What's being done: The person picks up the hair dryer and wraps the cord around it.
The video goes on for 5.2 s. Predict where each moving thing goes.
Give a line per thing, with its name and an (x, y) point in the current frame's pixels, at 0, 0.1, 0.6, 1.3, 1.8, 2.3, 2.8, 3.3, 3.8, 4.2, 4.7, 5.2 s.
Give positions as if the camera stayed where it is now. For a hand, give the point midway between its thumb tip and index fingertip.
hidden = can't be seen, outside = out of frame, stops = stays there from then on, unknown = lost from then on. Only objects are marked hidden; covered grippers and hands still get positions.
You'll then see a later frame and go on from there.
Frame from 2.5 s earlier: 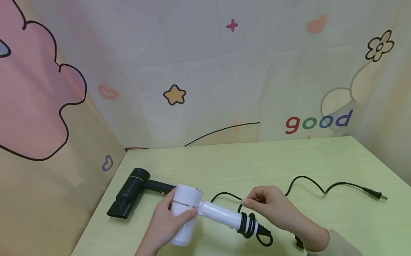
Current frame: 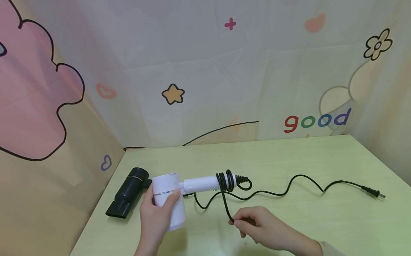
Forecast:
white hair dryer: (189, 186) (190, 187) (193, 189) (200, 197) (204, 203) (205, 208) (206, 210) (206, 210) (205, 208) (203, 201) (202, 196) (195, 190)
left hand: (174, 180) (174, 180) (178, 182) (185, 185) (191, 190) (193, 192) (193, 192) (192, 191) (190, 189) (187, 186) (185, 183) (179, 182)
right hand: (233, 219) (233, 218) (236, 213) (245, 202) (245, 199) (244, 199) (244, 202) (242, 206) (241, 212) (237, 207) (235, 203) (229, 203)

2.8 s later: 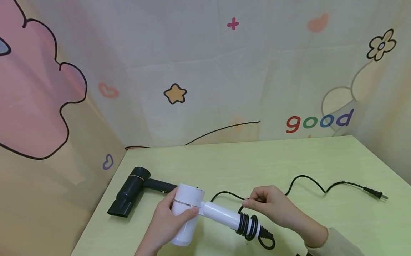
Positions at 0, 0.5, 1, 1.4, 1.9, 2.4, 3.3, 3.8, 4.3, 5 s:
white hair dryer: (208, 210) (208, 210) (207, 207) (205, 201) (203, 196) (197, 189) (202, 195) (212, 210) (219, 221) (224, 218)
left hand: (195, 191) (194, 191) (192, 189) (189, 185) (187, 183) (181, 181) (188, 186) (201, 195) (211, 200) (217, 197)
right hand: (246, 202) (244, 206) (243, 212) (239, 207) (237, 203) (231, 203) (231, 207) (241, 227) (238, 232) (239, 225)

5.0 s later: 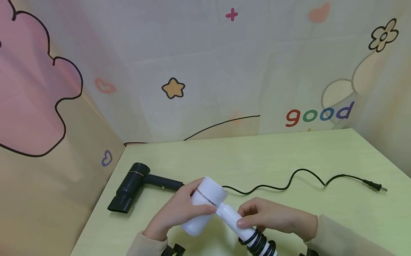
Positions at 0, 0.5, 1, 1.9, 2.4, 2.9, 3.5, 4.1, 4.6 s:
white hair dryer: (224, 212) (228, 212) (243, 198) (290, 164) (306, 150) (312, 138) (306, 136) (305, 135) (303, 136)
black hair dryer: (141, 179) (141, 179) (141, 179) (141, 179) (141, 179) (148, 176) stops
left hand: (217, 192) (221, 190) (215, 178) (173, 171) (151, 170) (144, 172) stops
right hand: (240, 219) (241, 220) (252, 207) (290, 173) (304, 159) (310, 148) (306, 146) (304, 146) (300, 145)

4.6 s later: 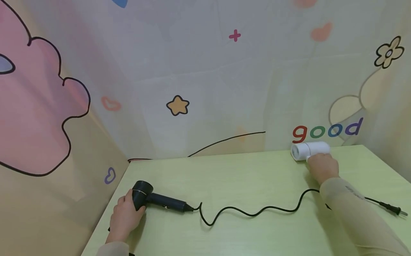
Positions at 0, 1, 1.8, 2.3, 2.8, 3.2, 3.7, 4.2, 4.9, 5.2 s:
white hair dryer: (311, 154) (312, 159) (313, 162) stops
black hair dryer: (148, 197) (148, 197) (153, 197) (158, 195) (164, 193) (168, 189) (178, 187) (183, 185) (183, 184) (190, 187)
left hand: (145, 193) (145, 191) (149, 191) (153, 189) (157, 186) (162, 182) (171, 181) (175, 179) (176, 179) (183, 182)
right hand: (309, 163) (308, 163) (282, 171) (263, 182) (242, 196) (229, 206) (230, 199) (233, 196) (220, 222) (216, 218)

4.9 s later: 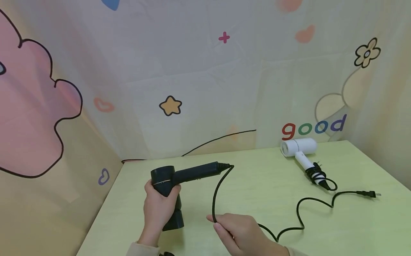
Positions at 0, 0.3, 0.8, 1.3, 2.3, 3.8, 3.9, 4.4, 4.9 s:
black hair dryer: (175, 178) (183, 180) (194, 192) (199, 205) (202, 214) (199, 210) (197, 209) (192, 205) (186, 195)
left hand: (170, 178) (177, 180) (189, 189) (195, 197) (196, 204) (189, 199) (188, 199) (184, 195) (179, 188)

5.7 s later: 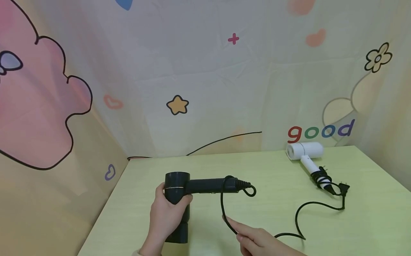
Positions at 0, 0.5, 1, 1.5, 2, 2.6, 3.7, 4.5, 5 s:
black hair dryer: (189, 187) (189, 186) (190, 190) (189, 193) (195, 198) (201, 204) (205, 209) (204, 203) (200, 198)
left hand: (182, 183) (183, 183) (184, 185) (184, 189) (189, 192) (195, 195) (197, 198) (195, 192) (192, 189)
right hand: (229, 220) (235, 226) (242, 221) (249, 214) (259, 203) (262, 188) (264, 182) (258, 192) (252, 200)

